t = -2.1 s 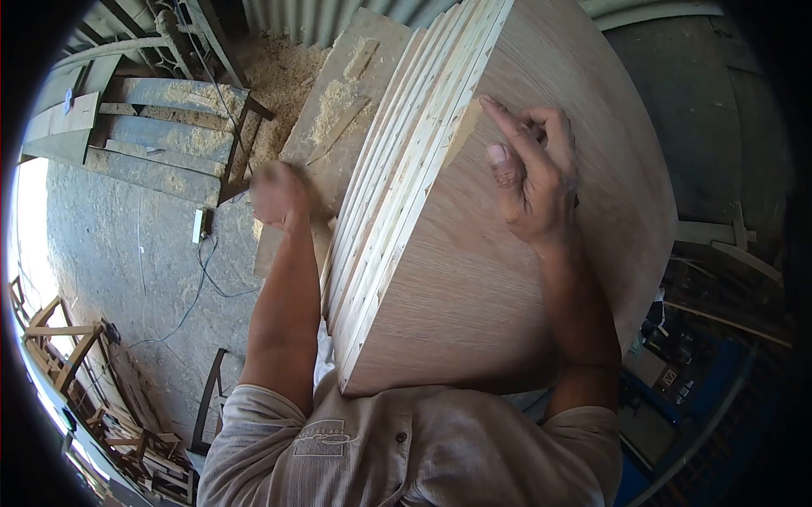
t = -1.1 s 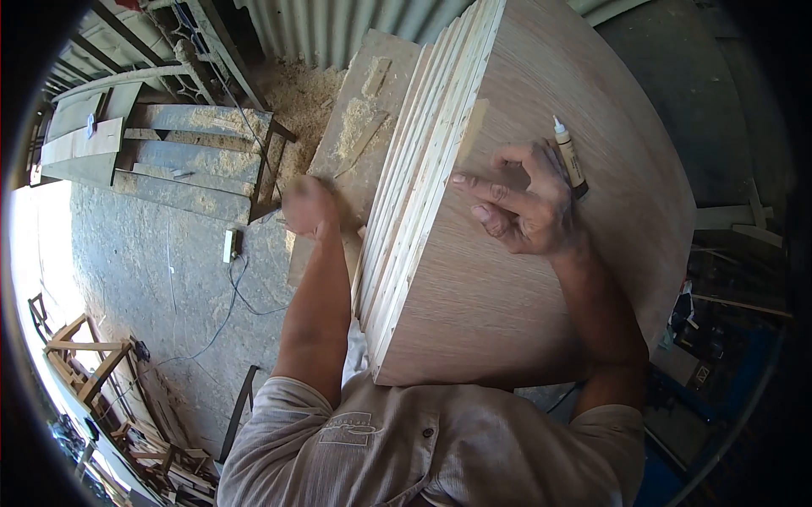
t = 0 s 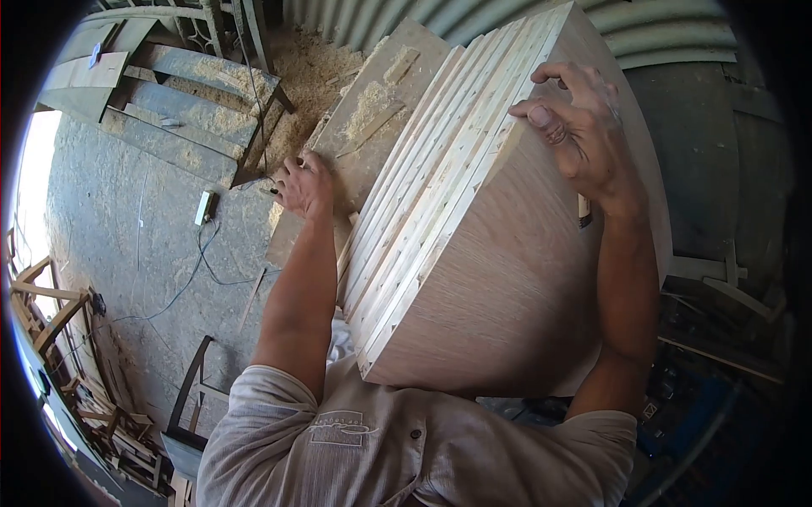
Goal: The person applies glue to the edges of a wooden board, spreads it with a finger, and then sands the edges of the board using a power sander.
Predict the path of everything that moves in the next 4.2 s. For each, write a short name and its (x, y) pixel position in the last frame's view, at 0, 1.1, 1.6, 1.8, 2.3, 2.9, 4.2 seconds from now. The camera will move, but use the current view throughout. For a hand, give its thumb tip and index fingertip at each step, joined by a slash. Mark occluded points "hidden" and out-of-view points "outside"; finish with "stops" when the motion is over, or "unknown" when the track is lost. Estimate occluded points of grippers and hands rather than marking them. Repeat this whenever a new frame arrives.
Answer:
right hand: (528, 119)/(530, 106) (504, 234)/(495, 185) (523, 211)/(523, 156) (522, 201)/(523, 153) (514, 208)/(514, 163) (509, 232)/(502, 183) (615, 267)/(651, 245)

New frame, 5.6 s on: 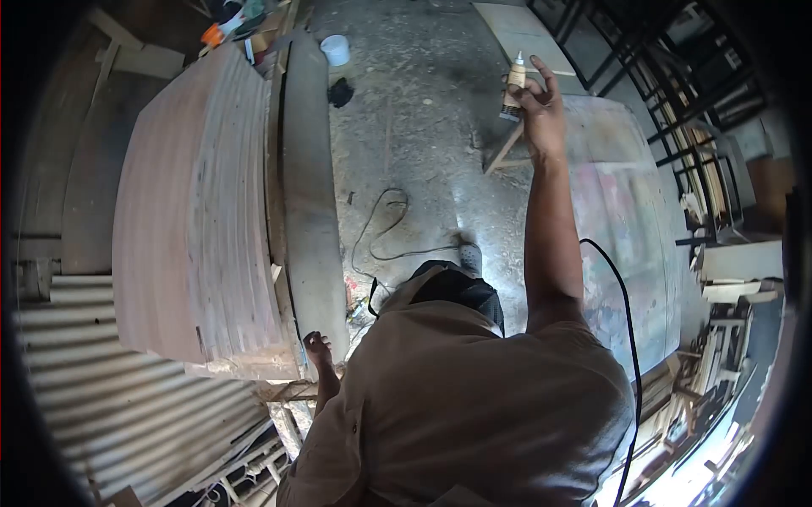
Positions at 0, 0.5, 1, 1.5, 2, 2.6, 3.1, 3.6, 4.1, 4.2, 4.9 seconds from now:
small glue bottle with white nozzle: (514, 90) (549, 160) (399, 223) (286, 359) (270, 357) (270, 357) (270, 357) (270, 357) hidden hidden hidden
left hand: (312, 331)/(312, 330) (380, 273)/(376, 272) (393, 286)/(391, 274) (290, 357)/(300, 352) (302, 386)/(309, 387) (344, 403)/(350, 402) (289, 375)/(291, 375) (351, 317)/(353, 323) (495, 276)/(486, 283) (519, 317)/(510, 321) (576, 432)/(572, 432)
right hand: (514, 93)/(531, 62) (546, 152)/(554, 138) (402, 228)/(380, 194) (312, 282)/(299, 274) (289, 262)/(285, 254) (283, 259)/(273, 255) (348, 221)/(356, 226) (412, 233)/(417, 239) (641, 440)/(644, 435) (609, 484)/(612, 481) outside

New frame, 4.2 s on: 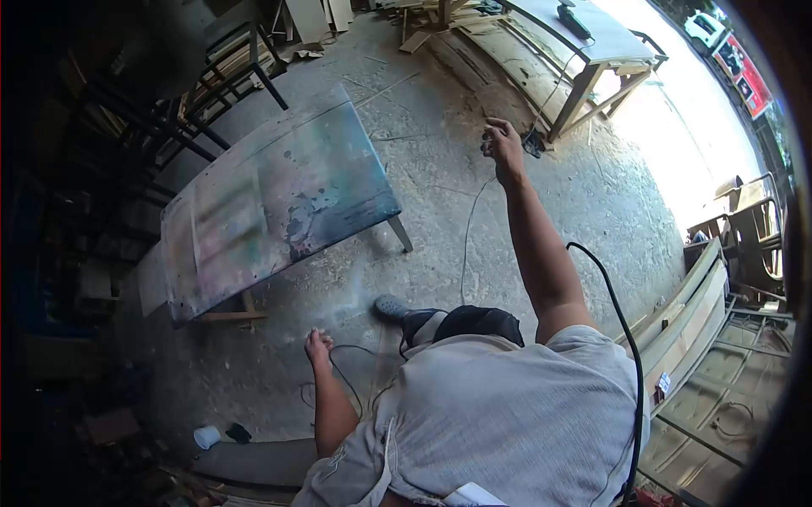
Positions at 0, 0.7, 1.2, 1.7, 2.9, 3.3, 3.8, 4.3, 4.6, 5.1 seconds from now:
teal power disc sander: (574, 22) (574, 22) (574, 22) (574, 22) (529, 19) (445, 83) (488, 242) (627, 304) (650, 350) (659, 396)
left hand: (313, 330)/(322, 334) (455, 185)/(457, 190) (470, 120)/(470, 124) (506, 40)/(506, 43) (538, 29)/(527, 32) (457, 88)/(446, 99) (471, 244)/(468, 243) (605, 313)/(602, 311) (633, 352)/(633, 350) (646, 385)/(652, 388)
right hand: (485, 129)/(483, 124) (606, 179)/(605, 178) (598, 98)/(597, 99) (590, 55)/(599, 59) (593, 47)/(593, 46) (512, 34)/(507, 32) (481, 50)/(474, 49) (495, 118)/(486, 120) (522, 172)/(514, 173) (593, 296)/(582, 301)

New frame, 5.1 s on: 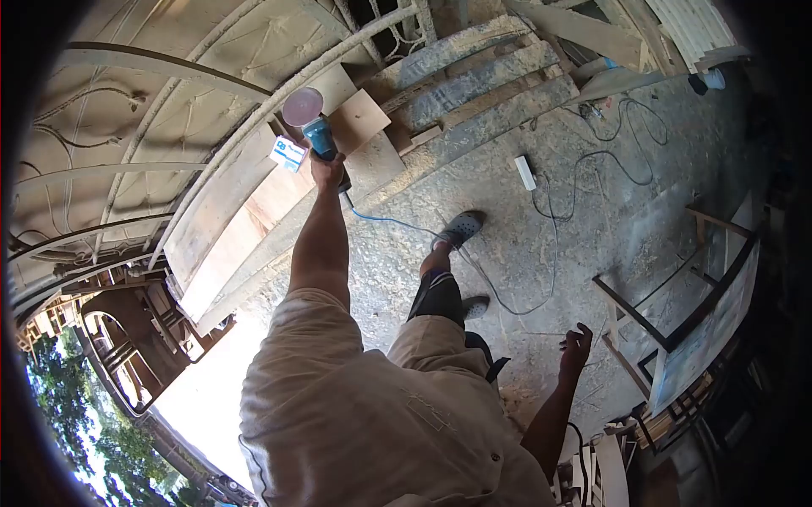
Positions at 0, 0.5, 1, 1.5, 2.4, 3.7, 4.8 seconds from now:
large rectangular wooden board: (430, 503) (430, 503) (430, 503) (430, 503) (422, 501) outside (658, 405)
left hand: (342, 156)/(317, 148) (347, 154)/(307, 149) (505, 183)/(500, 170) (523, 379)/(523, 367) (486, 501)/(488, 490) outside/(509, 497) (677, 387)/(674, 368)
right hand: (569, 334)/(577, 324) (546, 331)/(556, 322) (576, 440)/(582, 439) (403, 503)/(403, 501) (377, 505)/(374, 499) outside (622, 458)/(621, 453)

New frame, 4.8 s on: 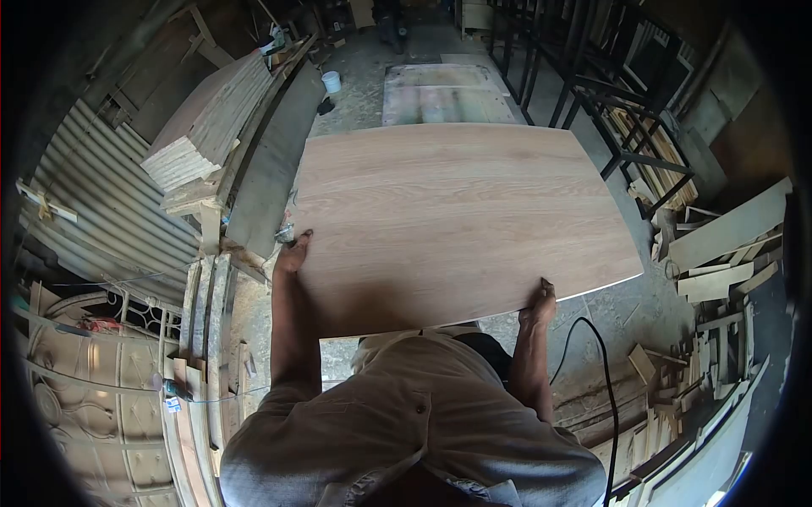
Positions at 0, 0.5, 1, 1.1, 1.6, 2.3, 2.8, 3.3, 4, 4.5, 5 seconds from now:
teal power disc sander: (175, 389) (175, 389) (175, 389) (175, 389) (175, 389) (175, 389) (175, 389) (176, 390) (199, 370) (351, 393) (533, 342)
large rectangular wooden board: (459, 222) (449, 194) (447, 191) (449, 186) (446, 183) (460, 166) stops
left hand: (308, 231)/(303, 236) (317, 201)/(321, 201) (325, 192)/(331, 202) (326, 195)/(329, 204) (295, 260)/(292, 262) (253, 398)/(255, 395) (227, 397)/(231, 397) (190, 393)/(191, 404) (206, 372)/(210, 373) (339, 407)/(352, 401) (497, 384)/(509, 361)
right hand: (542, 281)/(543, 280) (517, 219)/(519, 221) (497, 218)/(494, 224) (495, 222)/(491, 229) (520, 228)/(525, 243) (317, 283)/(320, 286) (259, 287)/(262, 281) (185, 308)/(186, 298) (360, 389)/(368, 383) (348, 383)/(359, 370) (544, 344)/(525, 335)

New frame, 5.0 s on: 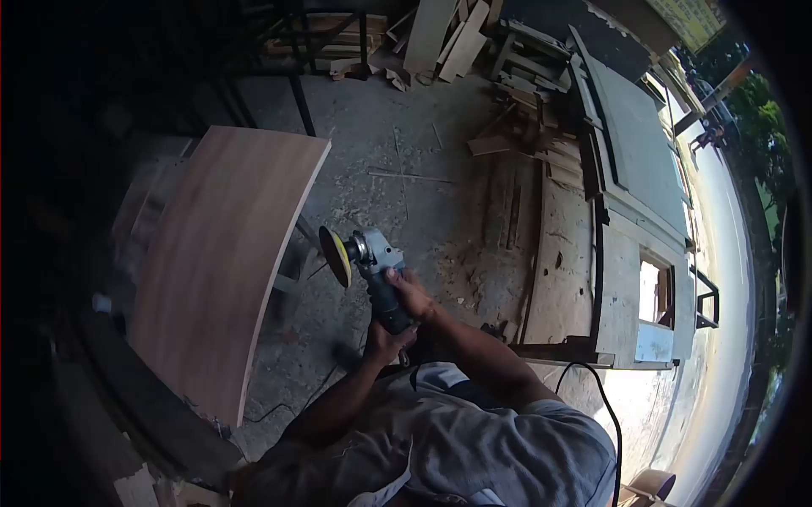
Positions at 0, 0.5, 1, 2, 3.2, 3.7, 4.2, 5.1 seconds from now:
teal power disc sander: (382, 280) (370, 193) (349, 200) (340, 189) (350, 169) (346, 175) (329, 200) (315, 226)
left hand: (412, 328)/(396, 303) (297, 257)/(285, 243) (279, 260)/(269, 252) stops
right hand: (388, 272)/(374, 280) (377, 198)/(370, 192) (344, 207)/(350, 185) (334, 202)/(339, 176) (342, 176)/(348, 158) (339, 186)/(343, 164) (328, 218)/(330, 188) (321, 240)/(319, 208)

